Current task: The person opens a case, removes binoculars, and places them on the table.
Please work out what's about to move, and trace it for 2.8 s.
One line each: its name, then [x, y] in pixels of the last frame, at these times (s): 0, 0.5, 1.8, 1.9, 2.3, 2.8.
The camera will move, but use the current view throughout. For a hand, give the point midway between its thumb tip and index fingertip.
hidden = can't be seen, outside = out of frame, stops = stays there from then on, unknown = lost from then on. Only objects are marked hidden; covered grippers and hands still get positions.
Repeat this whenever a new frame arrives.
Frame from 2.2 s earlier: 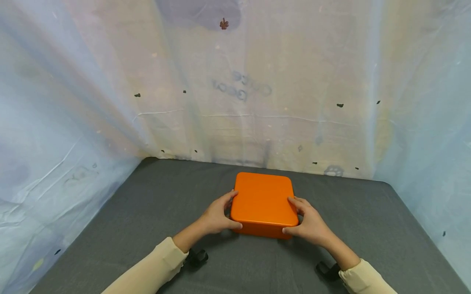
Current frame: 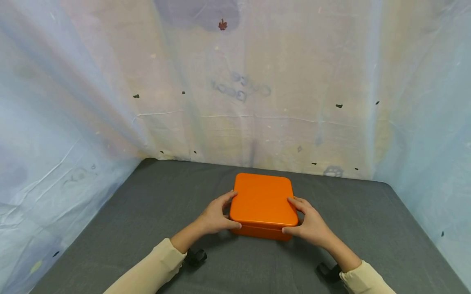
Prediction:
orange square case lid: [263, 198] [263, 199] [263, 195] [263, 195] [262, 192] [258, 190]
left hand: [236, 209] [236, 208] [236, 204] [236, 204] [233, 202] [228, 200]
right hand: [282, 213] [282, 213] [282, 210] [282, 210] [280, 207] [276, 204]

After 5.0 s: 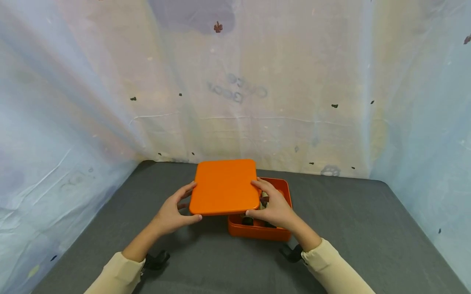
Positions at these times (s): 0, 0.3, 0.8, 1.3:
orange square case lid: [225, 186] [220, 186] [209, 188] [198, 194]
left hand: [196, 199] [190, 199] [177, 202] [167, 208]
right hand: [246, 197] [241, 196] [231, 199] [219, 204]

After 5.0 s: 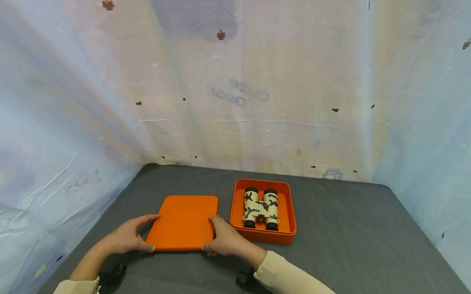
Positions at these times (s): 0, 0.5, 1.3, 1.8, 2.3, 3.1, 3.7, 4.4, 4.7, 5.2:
left hand: [154, 232] [155, 232] [156, 233] [160, 220] [184, 210] [214, 204] [227, 201] [232, 203] stops
right hand: [201, 234] [202, 235] [201, 235] [200, 237] [215, 226] [245, 207] [254, 204] [255, 207] [255, 208] [255, 211]

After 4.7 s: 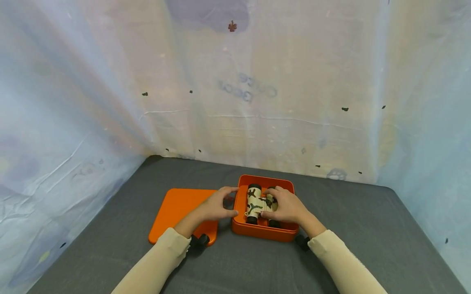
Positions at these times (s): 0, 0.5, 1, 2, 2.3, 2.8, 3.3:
camouflage binoculars: [263, 205] [263, 205] [263, 205] [264, 204] [264, 203] [266, 200] [269, 197]

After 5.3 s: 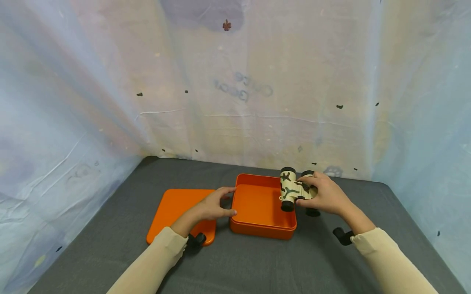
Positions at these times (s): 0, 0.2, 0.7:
camouflage binoculars: [299, 190] [302, 191] [311, 193]
right hand: [294, 193] [299, 194] [307, 196]

